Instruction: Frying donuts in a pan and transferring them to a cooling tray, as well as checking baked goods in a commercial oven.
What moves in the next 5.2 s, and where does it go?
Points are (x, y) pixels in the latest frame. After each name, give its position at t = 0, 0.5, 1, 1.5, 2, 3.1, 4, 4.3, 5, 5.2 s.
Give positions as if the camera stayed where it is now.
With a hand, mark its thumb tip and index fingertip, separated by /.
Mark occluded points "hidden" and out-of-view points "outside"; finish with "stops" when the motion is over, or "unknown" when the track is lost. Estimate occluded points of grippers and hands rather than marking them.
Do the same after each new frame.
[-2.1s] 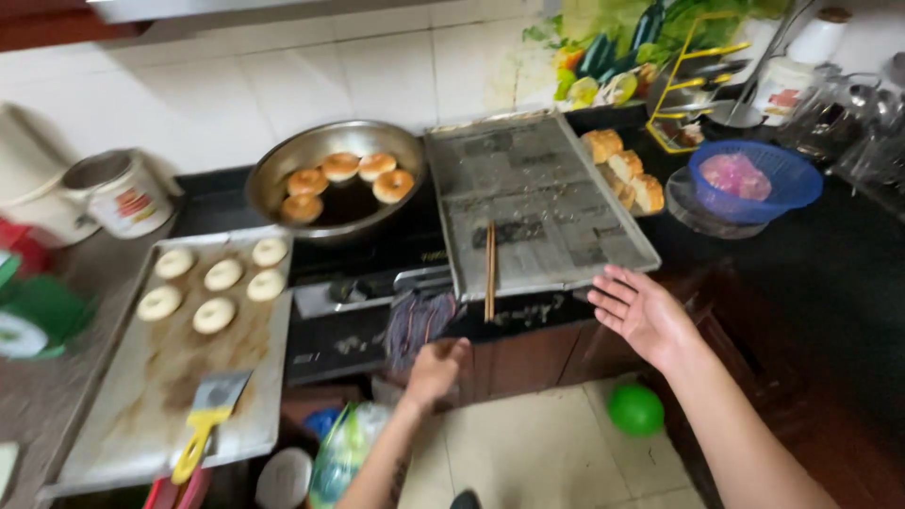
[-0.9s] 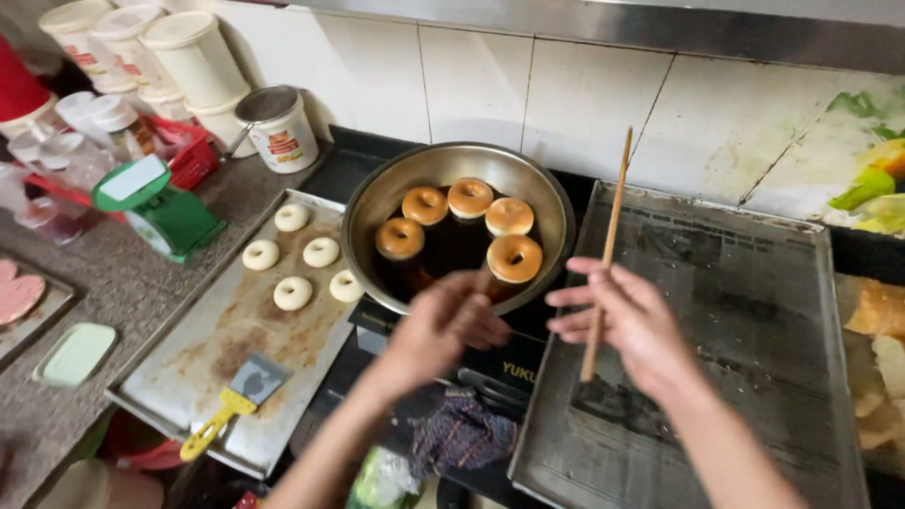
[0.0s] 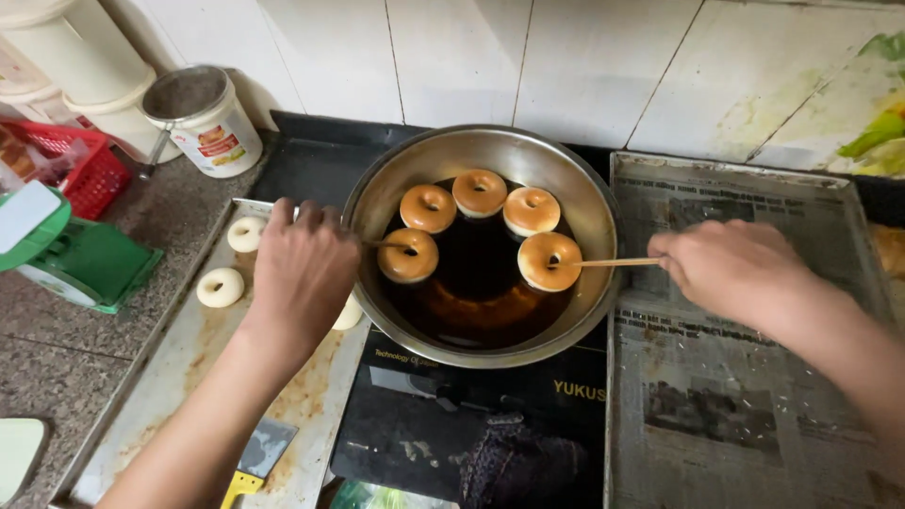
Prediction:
wooden chopstick: (382, 246) (395, 260) (419, 273) (416, 279) (402, 264) (381, 233) (384, 228) (380, 229) (398, 246) (375, 215)
wooden chopstick: (611, 263) (585, 267) (551, 275) (537, 276) (559, 265) (584, 227) (576, 223) (576, 223) (557, 236) (573, 197)
golden fried donut: (407, 254) (419, 264) (435, 282) (439, 286) (462, 258) (457, 212) (452, 211) (449, 209) (460, 231) (460, 180)
golden fried donut: (549, 262) (533, 267) (500, 277) (503, 284) (498, 262) (517, 221) (513, 217) (512, 217) (499, 229) (506, 180)
left hand: (336, 240)/(327, 247) (352, 252)/(338, 260) (389, 262)/(378, 261) (373, 269)/(378, 277) (337, 281)/(351, 269) (312, 264)/(333, 247) (312, 259)/(328, 242) (313, 261)/(329, 242) (336, 275)/(352, 260) (306, 259)/(321, 238)
right hand: (670, 249)/(662, 259) (639, 260)/(630, 260) (589, 268)/(603, 281) (568, 261)/(570, 269) (612, 274)/(599, 269) (636, 240)/(628, 240) (629, 240)/(624, 240) (626, 239)/(624, 243) (607, 245)/(600, 247) (639, 217)/(626, 217)

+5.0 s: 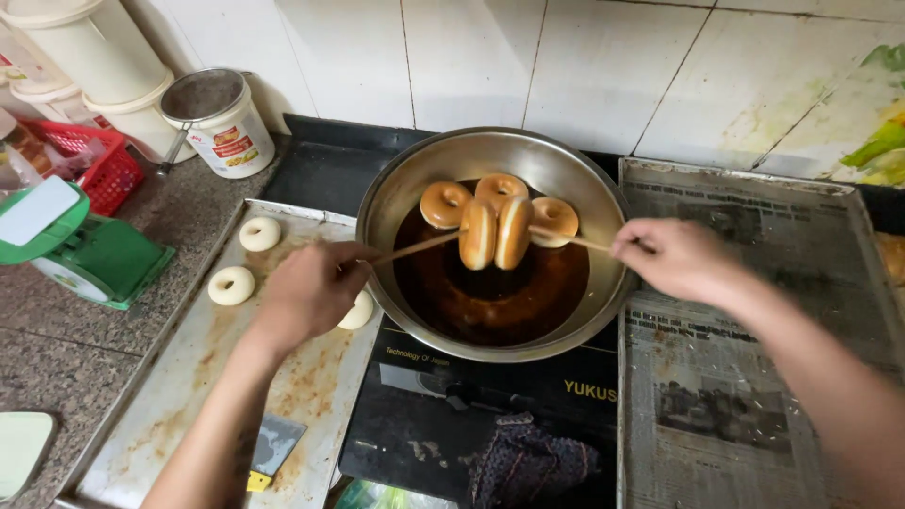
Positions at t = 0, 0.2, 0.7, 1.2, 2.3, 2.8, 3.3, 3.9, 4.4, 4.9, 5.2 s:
wooden chopstick: (417, 247) (397, 216) (403, 219) (415, 230) (433, 223) (432, 247) (607, 264) (699, 266) (677, 218) (674, 197) (672, 180)
wooden chopstick: (573, 240) (590, 201) (582, 201) (566, 221) (608, 181) (614, 189) (708, 222) (833, 289) (806, 254) (776, 224) (760, 218)
golden fried donut: (477, 235) (479, 183) (476, 195) (472, 216) (479, 177) (457, 195) (591, 202) (671, 246) (650, 216) (670, 214) (665, 212)
golden fried donut: (513, 233) (523, 184) (516, 189) (510, 207) (541, 172) (544, 180) (644, 199) (795, 264) (771, 244) (753, 228) (741, 225)
left hand: (360, 273)/(374, 259) (334, 256)/(347, 235) (353, 252)/(366, 232) (368, 257)/(381, 243) (390, 282)/(393, 255) (394, 332)/(391, 294) (579, 340)/(588, 291) (679, 324)/(679, 280) (669, 237)/(656, 242) (685, 208)/(663, 216) (643, 205)/(624, 207)
right hand: (624, 249)/(617, 251) (658, 220)/(644, 221) (639, 220)/(628, 219) (616, 234)/(604, 233) (665, 198)/(647, 200) (664, 202)/(649, 206) (752, 245)/(735, 246) (877, 321)/(864, 325) (842, 268)/(828, 277) (822, 224)/(809, 239) (808, 213)/(798, 227)

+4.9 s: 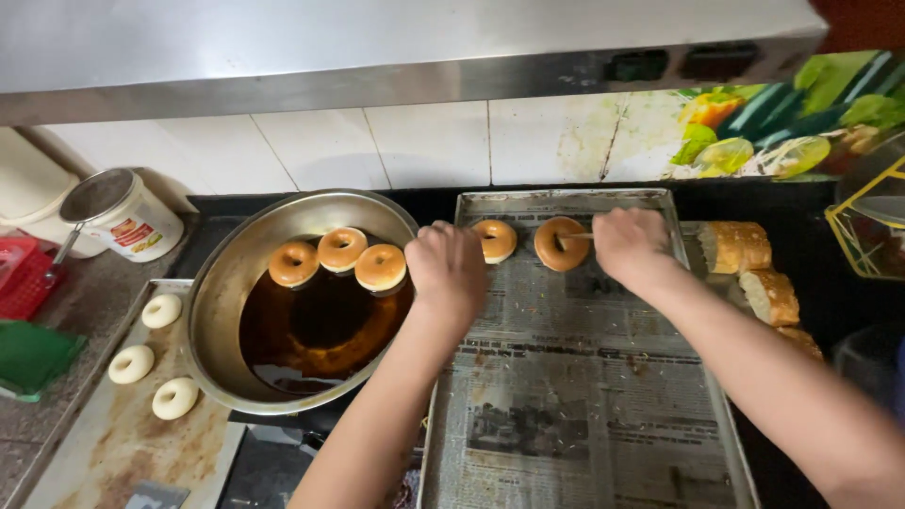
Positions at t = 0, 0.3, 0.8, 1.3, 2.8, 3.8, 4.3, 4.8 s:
wooden chopstick: (454, 232) (423, 223) (258, 241) (240, 268) (228, 307) (262, 335) (267, 337) (232, 334)
wooden chopstick: (578, 236) (563, 233) (472, 202) (396, 252) (367, 305) (369, 318) (358, 321) (361, 314)
golden fried donut: (561, 243) (548, 242) (534, 240) stops
golden fried donut: (293, 263) (293, 263) (293, 263) (299, 263) (295, 294) (321, 324) (328, 330) (337, 322)
golden fried donut: (382, 266) (382, 266) (382, 266) (381, 266) (359, 319) (371, 329) (363, 326) (347, 321)
left hand: (465, 240)/(454, 250) (395, 249)/(391, 251) (205, 271)/(212, 269) (194, 275)/(205, 283) (178, 308)/(189, 315) (226, 325)/(226, 332) (228, 328)/(236, 336) (178, 349)/(208, 340)
right hand: (610, 232)/(612, 245) (594, 223)/(599, 236) (502, 196)/(522, 213) (420, 251)/(435, 258) (391, 298)/(415, 312) (400, 301)/(415, 317) (385, 308)/(405, 319) (388, 305)/(401, 317)

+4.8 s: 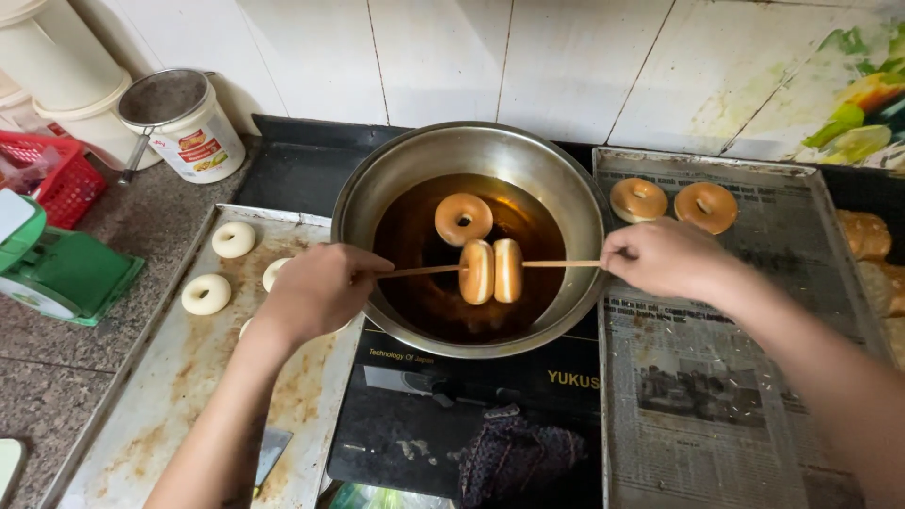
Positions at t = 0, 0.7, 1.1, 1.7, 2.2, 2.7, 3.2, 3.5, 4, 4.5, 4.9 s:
wooden chopstick: (419, 270) (394, 231) (400, 237) (414, 241) (430, 253) (439, 261) (434, 274) (453, 281) (455, 288) (442, 280) (458, 289)
wooden chopstick: (563, 263) (584, 227) (591, 235) (596, 233) (607, 236) (606, 229) (600, 231) (588, 233) (594, 238) (599, 214) (590, 222)
golden fried donut: (477, 271) (474, 214) (477, 223) (488, 227) (503, 233) (513, 234) (506, 236) (513, 249) (514, 258) (510, 239) (513, 255)
golden fried donut: (506, 270) (515, 215) (522, 225) (533, 224) (546, 229) (545, 225) (546, 228) (542, 227) (550, 238) (550, 215) (547, 225)
left hand: (365, 281)/(385, 275) (334, 255)/(356, 235) (335, 263)/(361, 241) (350, 264)/(370, 245) (371, 281)/(387, 260) (387, 298)/(400, 272) (389, 316)/(401, 291) (407, 323)/(417, 297) (411, 331)/(421, 310) (401, 331)/(405, 294) (419, 341)/(423, 311)
right hand: (613, 255)/(609, 271) (641, 246)/(630, 252) (650, 253)/(638, 258) (658, 250)/(646, 257) (664, 252)/(655, 261) (665, 244)/(655, 249) (661, 242)/(648, 245) (641, 243)/(632, 244) (648, 242)/(638, 247) (655, 224)/(643, 229) (642, 228)/(633, 228)

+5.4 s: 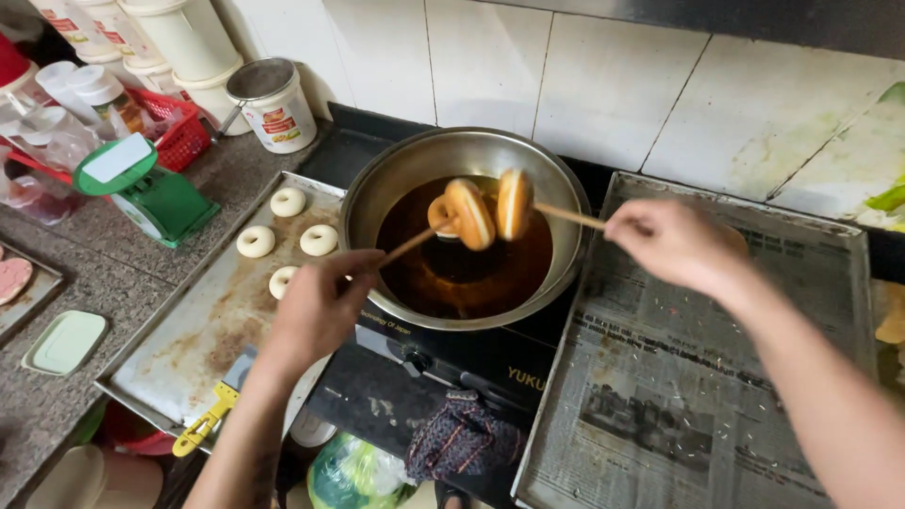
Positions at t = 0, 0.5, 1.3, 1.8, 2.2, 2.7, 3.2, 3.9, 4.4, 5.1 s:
wooden chopstick: (410, 245) (416, 239) (442, 249) (601, 333) (627, 307) (637, 284) (647, 261) (470, 185) (408, 187) (427, 206)
wooden chopstick: (571, 216) (581, 204) (589, 227) (820, 316) (867, 363) (865, 333) (834, 282) (786, 206) (529, 197) (519, 236)
golden fried donut: (470, 213) (471, 204) (472, 210) (606, 311) (609, 294) (610, 278) (617, 277) (617, 286) stops
golden fried donut: (513, 205) (521, 191) (533, 206) (772, 264) (822, 313) (822, 299) (804, 279) (782, 262) stops
golden fried donut: (443, 216) (443, 216) (443, 216) (443, 216) (443, 216) (443, 216) (443, 216) (443, 216) (445, 195) (459, 220)
left hand: (366, 284)/(383, 259) (373, 282)/(386, 255) (404, 299)/(413, 270) (561, 390)/(571, 348) (602, 335)/(597, 328) (608, 290)/(603, 292) (606, 278)/(602, 278) (411, 210)/(440, 199) (362, 186)/(369, 199) (392, 195)/(391, 206)
right hand: (621, 228)/(611, 237) (629, 221)/(621, 225) (626, 252)/(618, 254) (863, 366)/(845, 363) outside/(891, 413) (900, 368)/(893, 364) (902, 292)/(888, 304) (865, 226)/(859, 246) (570, 211)/(571, 222) (556, 249)/(564, 262)

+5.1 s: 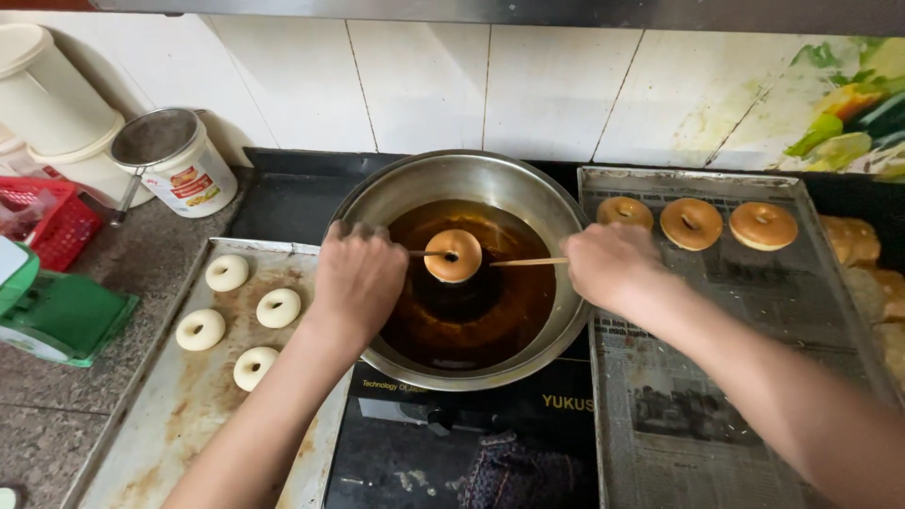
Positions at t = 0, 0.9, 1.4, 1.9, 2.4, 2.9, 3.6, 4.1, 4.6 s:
wooden chopstick: (427, 253) (411, 274) (394, 254) (396, 258) (395, 257) (397, 255) (388, 228) (386, 218) (390, 219)
wooden chopstick: (530, 262) (528, 253) (521, 230) (519, 230) (517, 231) (518, 231) (524, 200) (525, 194) (530, 197)
golden fried donut: (452, 256) (469, 261) (447, 223) (450, 227) (448, 226) (449, 227) (446, 193) (446, 186) (449, 184)
left hand: (385, 252)/(384, 263) (369, 288)/(392, 277) (342, 294)/(363, 272) (347, 293)/(371, 272) (345, 291)/(368, 273) (345, 287)/(369, 270) (336, 270)/(360, 251) stops
right hand: (578, 267)/(584, 277) (576, 256)/(579, 270) (574, 242)/(574, 256) (565, 241)/(565, 255) (561, 243)/(565, 262) (561, 243)/(564, 260) (575, 217)/(565, 216) (568, 217)/(564, 205) (583, 219)/(575, 215)

